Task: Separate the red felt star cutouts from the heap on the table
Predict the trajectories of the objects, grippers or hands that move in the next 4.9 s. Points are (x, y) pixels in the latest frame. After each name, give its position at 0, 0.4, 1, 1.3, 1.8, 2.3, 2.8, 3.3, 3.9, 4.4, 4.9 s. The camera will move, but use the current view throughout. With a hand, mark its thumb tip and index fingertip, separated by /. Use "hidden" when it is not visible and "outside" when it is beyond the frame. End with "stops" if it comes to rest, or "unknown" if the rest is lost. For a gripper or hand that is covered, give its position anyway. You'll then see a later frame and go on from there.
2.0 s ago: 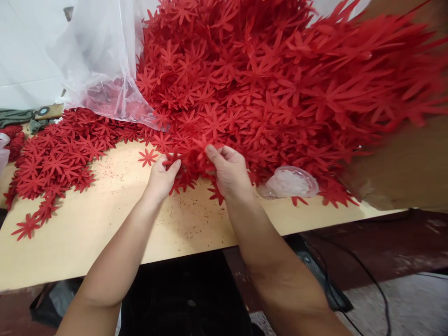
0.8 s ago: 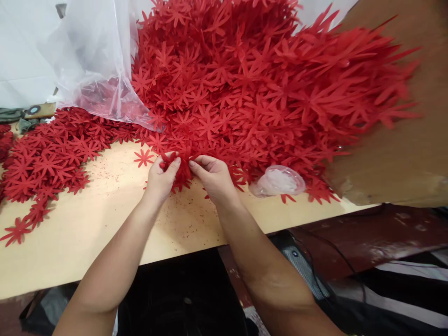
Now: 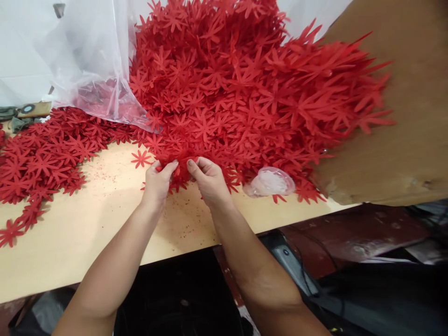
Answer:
stack of red felt star cutouts: (180, 164) (159, 155) (180, 157) (176, 162) (174, 166) (178, 166) (175, 164) (176, 158) (172, 159) (171, 159) (176, 162)
left hand: (180, 160)/(174, 163) (162, 153)/(157, 154) (176, 152)/(173, 166) (171, 158)/(176, 158) (187, 161)/(174, 158) (190, 164)/(180, 160) (183, 165)/(178, 160) (177, 157)/(167, 158) (175, 158)/(168, 158) (170, 156)/(167, 164) (174, 153)/(179, 155)
right hand: (185, 161)/(192, 174) (195, 155)/(199, 147) (192, 156)/(193, 155) (208, 152)/(208, 146) (177, 159)/(178, 161) (180, 160)/(183, 159) (207, 136)/(210, 157) (190, 149)/(199, 166) (176, 159)/(179, 146) (168, 165)/(182, 149) (175, 162)/(176, 154)

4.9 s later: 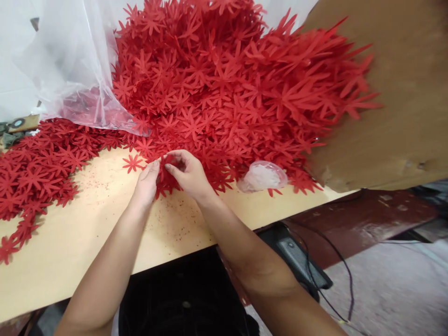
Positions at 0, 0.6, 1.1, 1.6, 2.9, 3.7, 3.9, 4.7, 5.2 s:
stack of red felt star cutouts: (165, 166) (169, 165) (166, 166) (164, 166) (157, 164) stops
left hand: (161, 158)/(168, 159) (171, 165)/(166, 156) (165, 163)/(162, 163) (165, 159)/(162, 169) (157, 157)/(155, 166) (156, 164)/(156, 162) (156, 163)/(155, 164) unknown
right hand: (164, 166)/(164, 157) (169, 156)/(179, 169) (163, 166)/(168, 169) (166, 166)/(168, 175) (151, 169)/(155, 166) (180, 146)/(185, 153) (178, 148)/(183, 158) (163, 167)/(166, 167) (169, 158)/(173, 158)

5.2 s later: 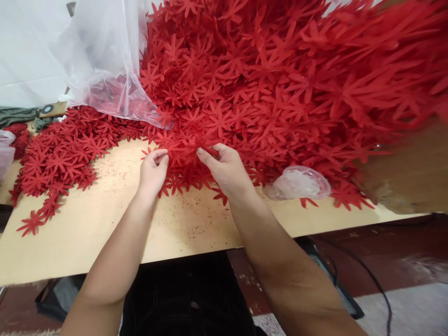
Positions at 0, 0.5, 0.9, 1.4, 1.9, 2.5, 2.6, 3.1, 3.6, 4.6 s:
stack of red felt star cutouts: (175, 155) (177, 158) (165, 152) (175, 152) (174, 154) (175, 153) (176, 154) (175, 154) (171, 151) (176, 139)
left hand: (168, 156)/(168, 154) (172, 148)/(169, 157) (148, 138)/(157, 151) (170, 144)/(177, 154) (177, 151)/(172, 155) (182, 152)/(174, 161) (182, 154)/(176, 157) (181, 152)/(176, 160) (174, 145)/(172, 162) (176, 139)/(170, 143)
right hand: (192, 151)/(195, 152) (178, 170)/(188, 170) (191, 142)/(199, 127) (170, 158)/(171, 156) (174, 158)/(179, 154) (207, 134)/(213, 136) (208, 134)/(214, 133) (177, 150)/(178, 151) (201, 127)/(214, 140) (218, 127)/(216, 110)

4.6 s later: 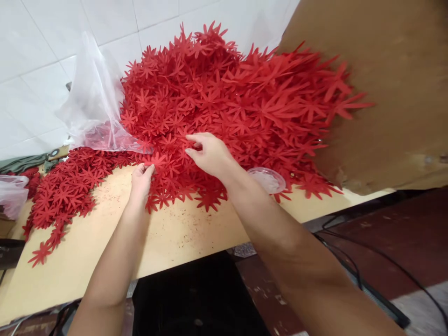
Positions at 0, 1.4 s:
stack of red felt star cutouts: (157, 163) (193, 169)
left hand: (157, 164)/(153, 168) (196, 163)/(198, 164)
right hand: (186, 150)/(183, 138) (243, 161)/(243, 163)

